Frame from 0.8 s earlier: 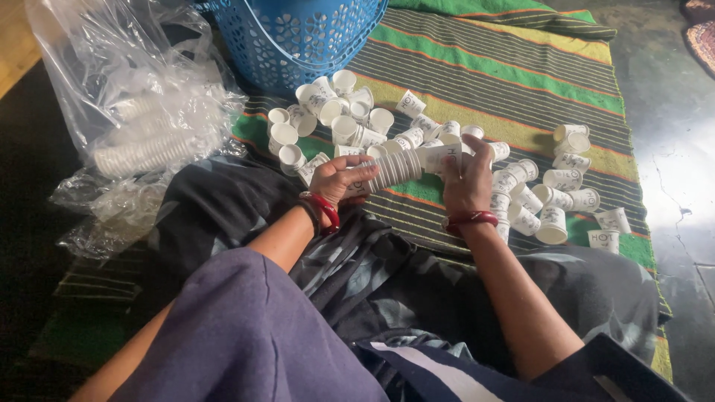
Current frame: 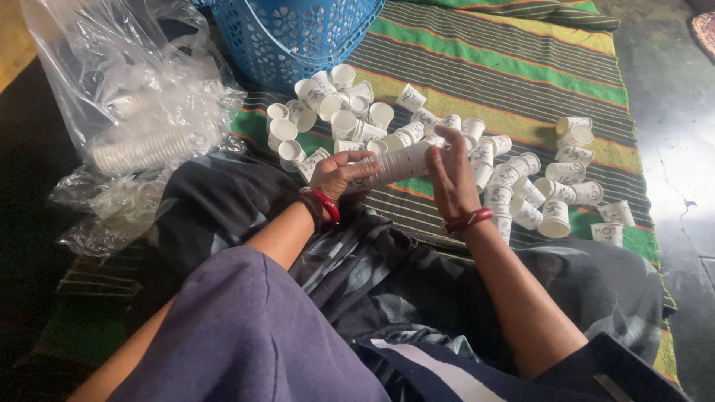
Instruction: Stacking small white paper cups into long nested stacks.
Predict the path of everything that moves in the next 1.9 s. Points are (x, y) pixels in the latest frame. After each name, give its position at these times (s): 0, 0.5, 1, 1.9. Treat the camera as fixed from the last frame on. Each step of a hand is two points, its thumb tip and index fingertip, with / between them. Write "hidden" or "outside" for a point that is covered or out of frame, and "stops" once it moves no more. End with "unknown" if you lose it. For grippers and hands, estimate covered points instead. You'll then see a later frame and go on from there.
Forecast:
short stack of white paper cups: (497, 200) (501, 189) (503, 182) (459, 145)
right hand: (432, 148)/(437, 129) (457, 211)/(504, 193) (473, 212)/(532, 182) (461, 141)/(464, 141)

